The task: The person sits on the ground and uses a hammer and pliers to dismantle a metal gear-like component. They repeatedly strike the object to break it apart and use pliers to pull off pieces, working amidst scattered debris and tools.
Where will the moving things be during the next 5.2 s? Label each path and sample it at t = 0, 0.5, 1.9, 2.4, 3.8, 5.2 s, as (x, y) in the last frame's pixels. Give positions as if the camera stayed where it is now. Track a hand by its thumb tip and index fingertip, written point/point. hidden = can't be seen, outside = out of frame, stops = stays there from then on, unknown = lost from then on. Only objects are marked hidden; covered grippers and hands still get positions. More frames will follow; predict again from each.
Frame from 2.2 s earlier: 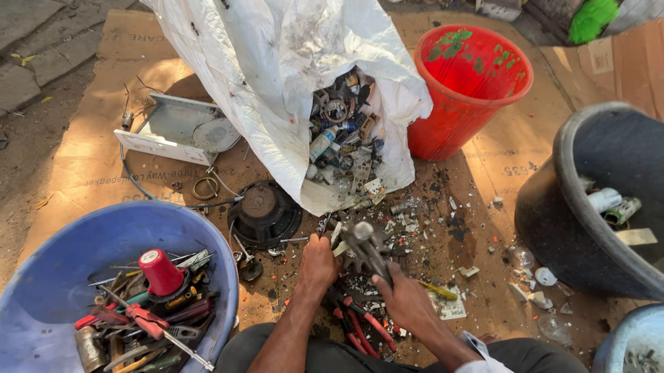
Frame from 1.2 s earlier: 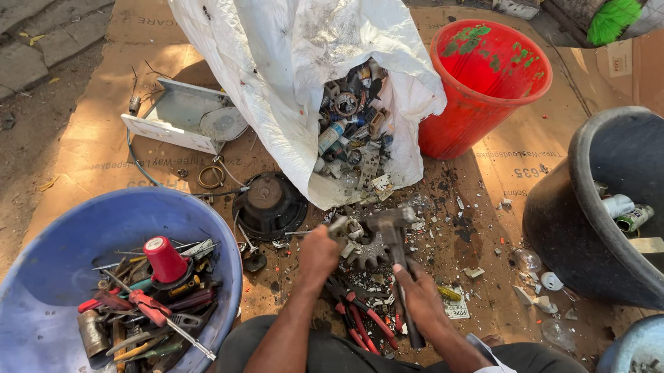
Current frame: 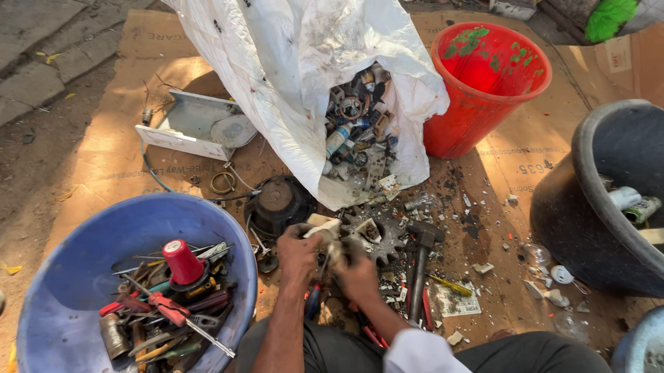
dark metal hammer: (420, 262) (420, 262) (420, 262) (419, 262) (397, 251) (416, 268)
small electrical socket part with metal contacts: (323, 227) (362, 229) (353, 231) (351, 236) (347, 239) (371, 244)
broken off-white plastic casing piece: (334, 249) (419, 271) hidden hidden hidden hidden
left hand: (319, 235)/(311, 227) (369, 243)/(369, 242) (348, 235)/(341, 229) (342, 247)/(339, 239) (345, 256)/(343, 256) (376, 254)/(368, 235)
right hand: (339, 259)/(348, 249) (426, 251)/(417, 251) (471, 267)/(475, 254) (413, 281)/(425, 259) (396, 277)/(405, 250) (456, 250)/(450, 251)

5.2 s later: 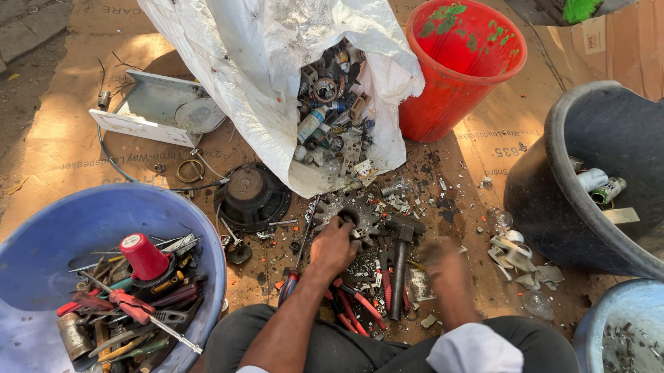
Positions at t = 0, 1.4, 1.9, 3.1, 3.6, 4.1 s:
dark metal hammer: (400, 257) (375, 245) (359, 249) (388, 258) (384, 268) (384, 268)
small electrical socket part with metal contacts: (354, 234) hidden hidden (351, 228) (366, 240) (369, 240)
left hand: (359, 244)/(351, 225) (325, 236)/(328, 231) (324, 237)/(324, 235) (348, 234)/(350, 222) (359, 243)/(358, 231) (364, 242)/(361, 236)
right hand: (441, 238)/(436, 239) (364, 261)/(378, 235) (360, 262)/(371, 237) (376, 270)/(384, 263) (372, 246)/(371, 233) (377, 240)/(369, 240)

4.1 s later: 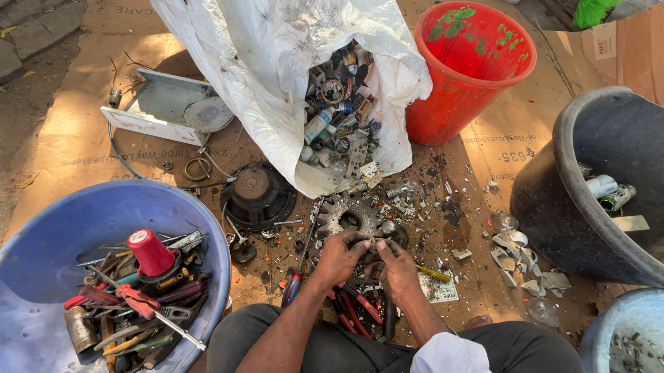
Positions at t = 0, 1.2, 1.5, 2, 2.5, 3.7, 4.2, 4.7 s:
small electrical socket part with metal contacts: (372, 242) (323, 221) (323, 224) (358, 246) (362, 242) (369, 244) hidden hidden
small yellow screwdriver: (432, 273) (432, 273) (432, 273) (432, 273) (432, 273) (432, 273) (432, 273) (417, 275)
left hand: (367, 245)/(364, 238) (332, 222)/(324, 214) (330, 225)/(324, 219) (352, 239)/(356, 235) (358, 239)/(359, 239) (369, 254)/(367, 237) (339, 247)/(341, 224) (352, 247)/(354, 228)
right hand: (380, 243)/(372, 243) (366, 247)/(372, 236) (366, 250)/(373, 235) (366, 255)/(370, 237) (365, 256)/(367, 238) (376, 247)/(370, 235) (388, 260)/(395, 249) (426, 274)/(426, 273)

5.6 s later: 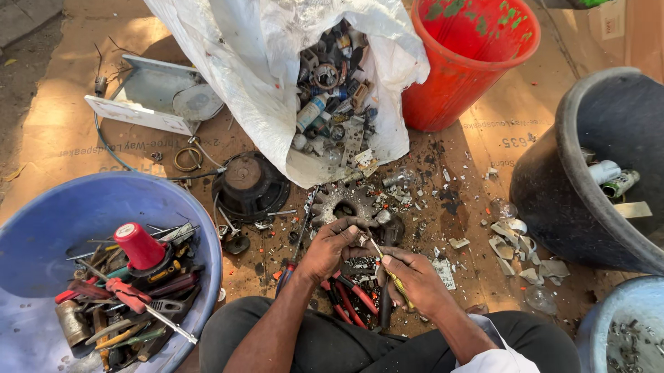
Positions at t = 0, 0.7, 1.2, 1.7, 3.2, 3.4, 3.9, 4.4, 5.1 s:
small electrical socket part with metal contacts: (362, 237) (362, 238) (361, 240) (364, 238) (310, 207) (277, 205) (281, 205) (327, 223) (332, 221)
small yellow screwdriver: (392, 275) (393, 274) (384, 266) (397, 273) (411, 247) (409, 250) (404, 257) stops
left hand: (355, 228)/(368, 226) (357, 231)/(369, 227) (359, 236)/(367, 233) (357, 232)/(368, 228) (317, 215)/(321, 211) (280, 203)/(271, 196) (283, 202)/(276, 196) (324, 233)/(329, 218) (327, 237)/(331, 214)
right hand: (387, 258)/(372, 254) (389, 257)/(373, 257) (379, 264)/(376, 250) (387, 257)/(373, 263) (407, 249)/(409, 241) (403, 250)/(407, 243) (288, 266)/(302, 229) (365, 281)/(365, 277) (373, 284)/(367, 276)

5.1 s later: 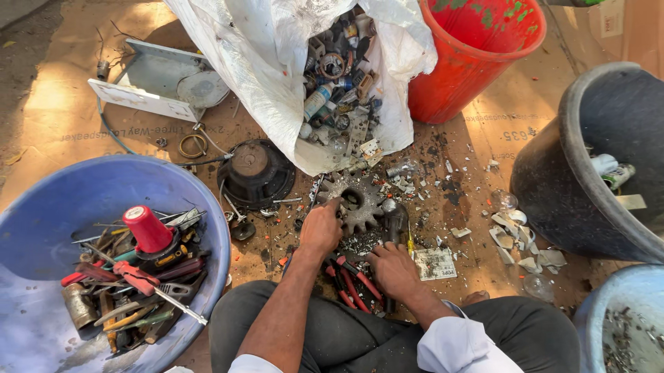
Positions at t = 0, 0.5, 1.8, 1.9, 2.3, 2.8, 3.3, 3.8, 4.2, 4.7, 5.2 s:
dark metal hammer: (393, 243) (391, 245) (359, 223) (367, 231) (374, 227) (389, 251) (369, 280) stops
small electrical socket part with metal contacts: (339, 206) (340, 204) hidden hidden hidden (333, 203) (358, 230) (370, 233) (329, 202) (333, 207) (340, 205)
red and black combination pliers: (347, 275) (347, 275) (347, 275) (347, 275) (347, 275) (347, 275) (347, 275) (347, 275) (347, 275) (347, 275) (345, 314)
left hand: (334, 222)/(338, 200) (333, 224)/(337, 197) (289, 190)/(281, 184) (290, 188)/(283, 183) (297, 189)/(290, 185) (339, 223)/(338, 201) (362, 232)/(362, 212) (371, 233)/(370, 217) (317, 193)/(327, 192) (331, 213)/(331, 195) (333, 216)/(337, 191)
right hand: (378, 269)/(371, 262) (383, 255)/(397, 238) (357, 235)/(370, 239) (362, 236)/(371, 243) (360, 236)/(367, 235) (378, 256)/(386, 260) (364, 268)/(378, 265) (381, 241)/(379, 232) (380, 272)/(377, 266) (372, 283)/(377, 283) (366, 353)/(359, 336)

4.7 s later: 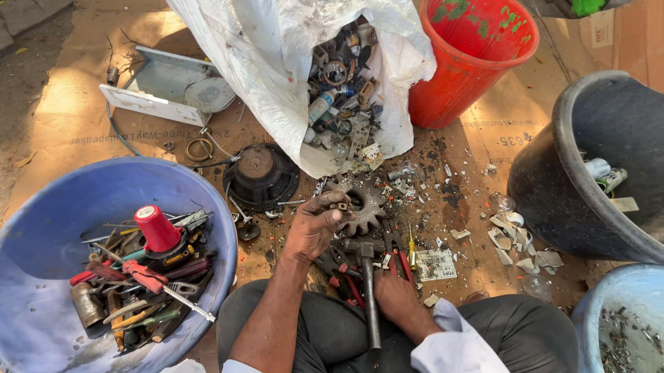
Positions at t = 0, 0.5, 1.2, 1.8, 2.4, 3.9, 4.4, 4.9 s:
small electrical socket part with metal contacts: (340, 207) (347, 205) (346, 210) (344, 207) (342, 212) (343, 218) (339, 219) (334, 222)
red and black combination pliers: (347, 283) (351, 312) (338, 342) (346, 277) (360, 272) (371, 271) (368, 276) (363, 280)
left hand: (338, 213)/(339, 196) (340, 216)/(344, 191) (334, 208)/(351, 192) (339, 203)/(348, 193) (344, 210)/(345, 201) (341, 205)/(341, 218) stops
right hand: (377, 284)/(381, 284) (371, 351)/(365, 335) (361, 366)/(344, 345) (366, 338)/(352, 314) (374, 320)/(359, 301) (384, 311)/(375, 289) (400, 328)/(367, 299) (399, 334)/(370, 311)

